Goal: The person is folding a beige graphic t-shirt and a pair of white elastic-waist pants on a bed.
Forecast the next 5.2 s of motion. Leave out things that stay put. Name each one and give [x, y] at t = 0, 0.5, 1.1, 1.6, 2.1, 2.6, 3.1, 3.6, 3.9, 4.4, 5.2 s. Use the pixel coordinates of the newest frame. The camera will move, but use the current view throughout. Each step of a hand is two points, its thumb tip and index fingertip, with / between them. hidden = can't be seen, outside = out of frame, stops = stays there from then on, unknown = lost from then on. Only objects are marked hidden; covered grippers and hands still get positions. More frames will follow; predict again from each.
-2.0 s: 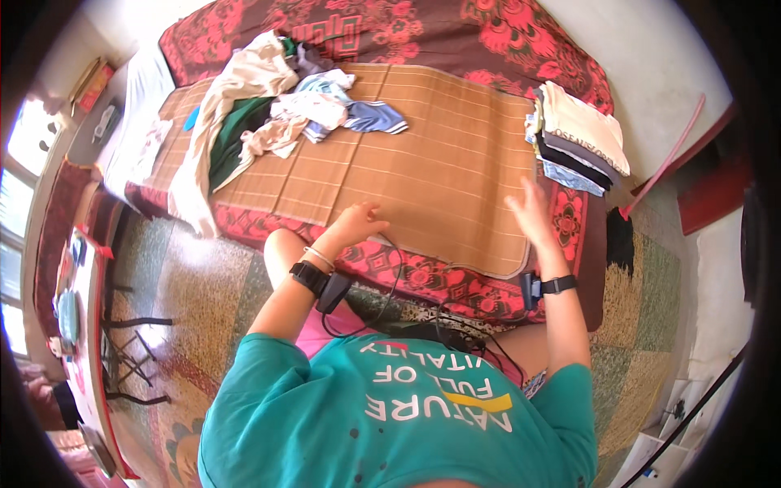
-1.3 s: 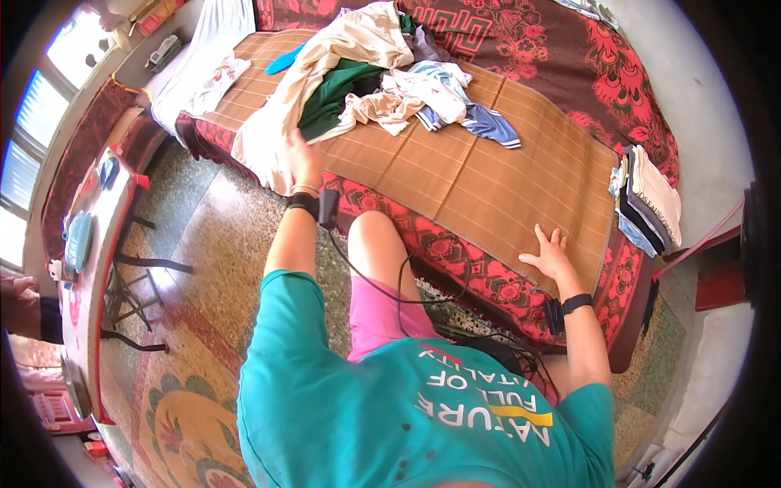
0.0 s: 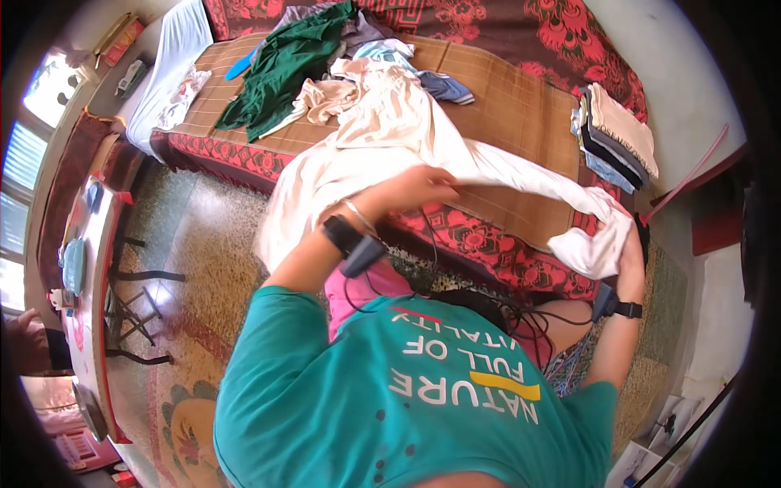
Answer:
white elastic-waist pants: [384, 152] [414, 172] [411, 158] [413, 8] outside [485, 1] outside outside outside outside [487, 9]
left hand: [449, 197]/[452, 185] [356, 135]/[339, 137] [353, 59]/[353, 64] unknown
right hand: [615, 206]/[603, 199] [571, 179]/[573, 172] [502, 171]/[505, 152] [610, 22]/outside [653, 3]/outside [660, 116]/[618, 62] unknown

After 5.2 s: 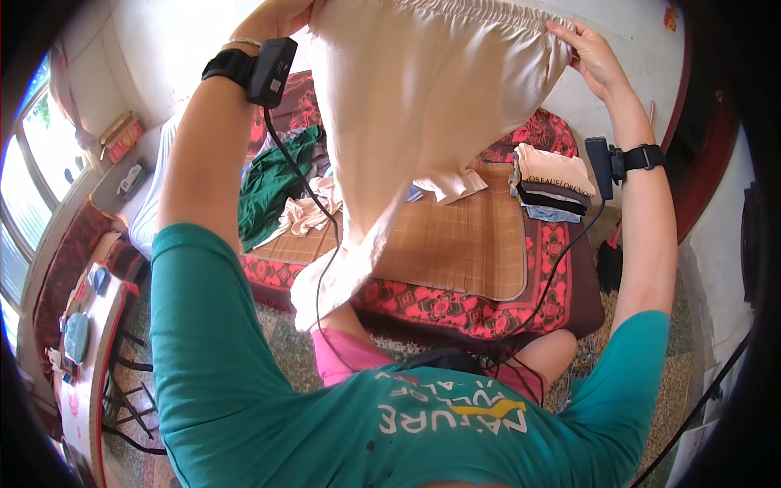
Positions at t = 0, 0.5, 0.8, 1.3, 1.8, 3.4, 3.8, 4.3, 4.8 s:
white elastic-waist pants: [409, 116] [407, 119] [431, 126] [431, 150] [481, 159] [445, 190] [448, 212] [452, 209] [457, 200]
left hand: outside [367, 15]/[369, 22] [410, 23]/[412, 30] [460, 19]/[478, 34] [410, 141]/[412, 154] [350, 174]/[354, 173] [418, 145]/[412, 133] [465, 152]/[459, 100] [439, 118]/[445, 104]
right hand: [554, 23]/[547, 21] [521, 40]/[520, 45] [495, 41]/[498, 44] [473, 32]/[466, 27] [604, 41]/[594, 24] [555, 92]/[550, 81] [532, 114]/[527, 99] [531, 129]/[528, 110] [538, 126]/[531, 111]

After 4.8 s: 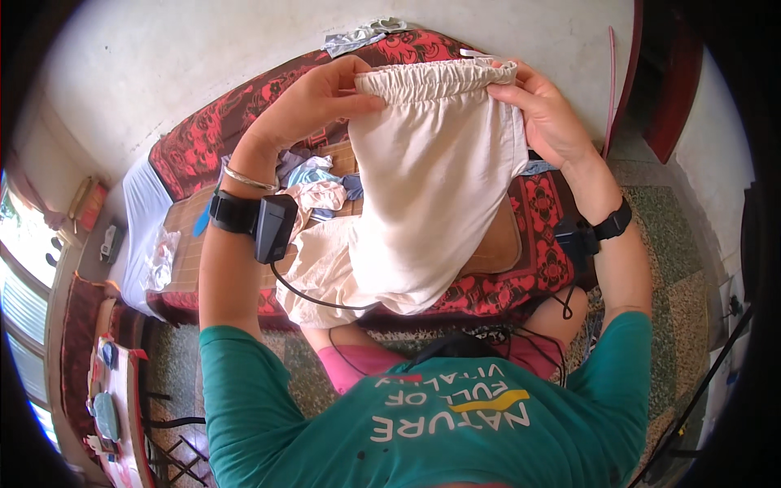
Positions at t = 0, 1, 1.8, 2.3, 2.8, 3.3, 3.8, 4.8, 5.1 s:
white elastic-waist pants: [421, 195] [404, 216] [407, 233] [416, 240] [409, 236] [414, 254] [421, 264] stops
left hand: [377, 106]/[381, 87] [465, 93]/[459, 72] [370, 256]/[381, 261] [396, 238]/[412, 233] [386, 239]/[388, 219] [424, 281]/[427, 271] [449, 289]/[451, 295] [460, 295]/[458, 287] [454, 294]/[455, 289]
right hand: [497, 87]/[485, 71] [459, 96]/[459, 53] [598, 59]/[599, 51] [608, 94]/[610, 88] [605, 129]/[607, 126] [571, 234]/[573, 222] [572, 250]/[575, 239] stops

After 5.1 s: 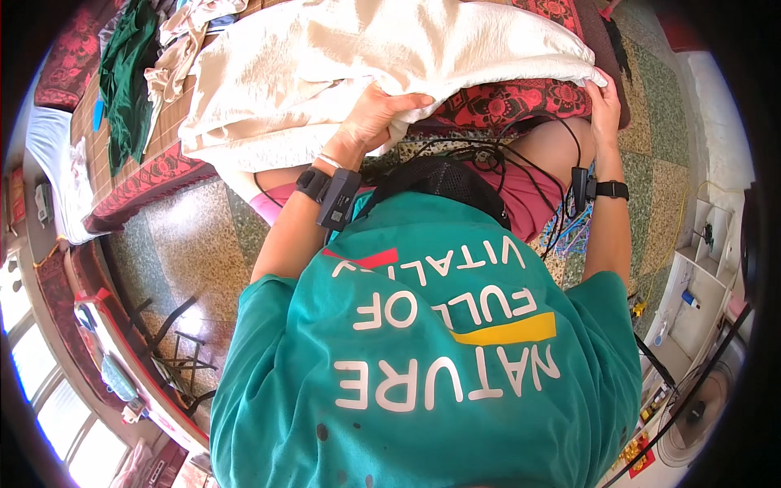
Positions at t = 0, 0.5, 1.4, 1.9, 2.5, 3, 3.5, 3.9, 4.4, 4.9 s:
white elastic-waist pants: [372, 61] [371, 61] [379, 58] [383, 54] [379, 53] [376, 45] [391, 0] outside hidden hidden
right hand: [587, 78]/[589, 67] [586, 78]/[589, 67] [585, 77]/[587, 66] [584, 78]/[587, 66] [583, 78]/[585, 66] [614, 57]/[616, 44] unknown

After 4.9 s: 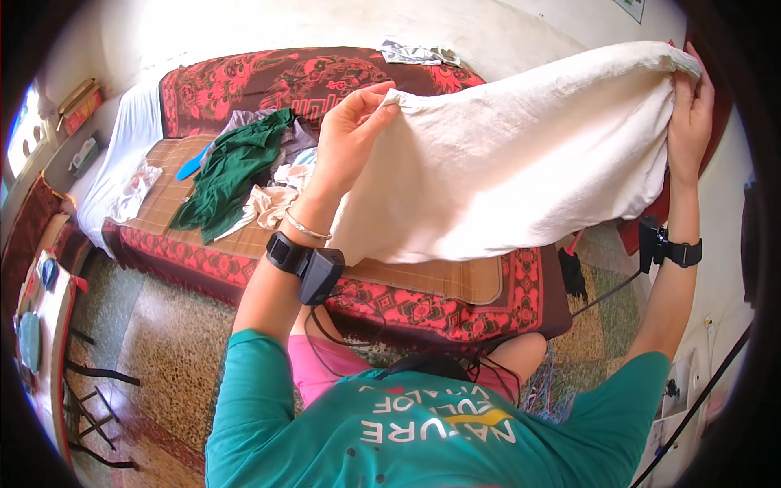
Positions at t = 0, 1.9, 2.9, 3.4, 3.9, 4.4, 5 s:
white elastic-waist pants: [488, 171] [369, 190] [453, 277] [454, 276] [436, 283] [406, 269] [400, 267]
left hand: [391, 106]/[391, 106] [227, 67]/[233, 62] [456, 226]/[451, 224] [456, 225]/[453, 223] [453, 225]/[448, 215] [275, 299]/[263, 288] [280, 273]/[270, 275]
right hand: [680, 74]/[682, 53] [524, 96]/[524, 86] [560, 261]/[562, 264] [553, 260]/[558, 264] [550, 263]/[559, 264] [547, 267]/[552, 257] [547, 269]/[560, 264]

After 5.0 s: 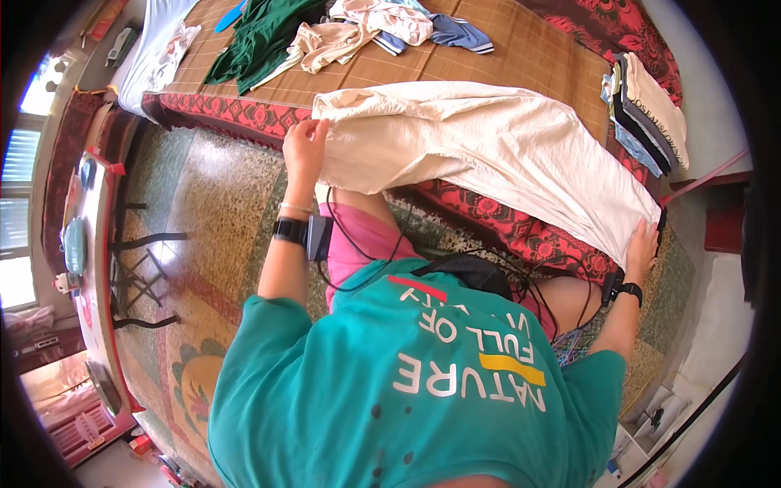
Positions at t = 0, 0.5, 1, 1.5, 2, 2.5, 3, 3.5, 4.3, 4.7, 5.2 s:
white elastic-waist pants: [482, 140] [488, 140] [484, 136] [476, 136] [481, 136] [476, 148] [486, 142] [493, 154] [523, 152] [525, 154] [539, 159]
left hand: [326, 124]/[316, 124] [323, 84]/[318, 90] [340, 63]/[332, 58] [358, 100]/[352, 83] [353, 93]/[351, 87] [348, 52]/[338, 47] [343, 45]/[333, 42] [386, 98]/[383, 83] [480, 179]/[493, 177] [472, 189]/[484, 187] [506, 195]/[524, 196]

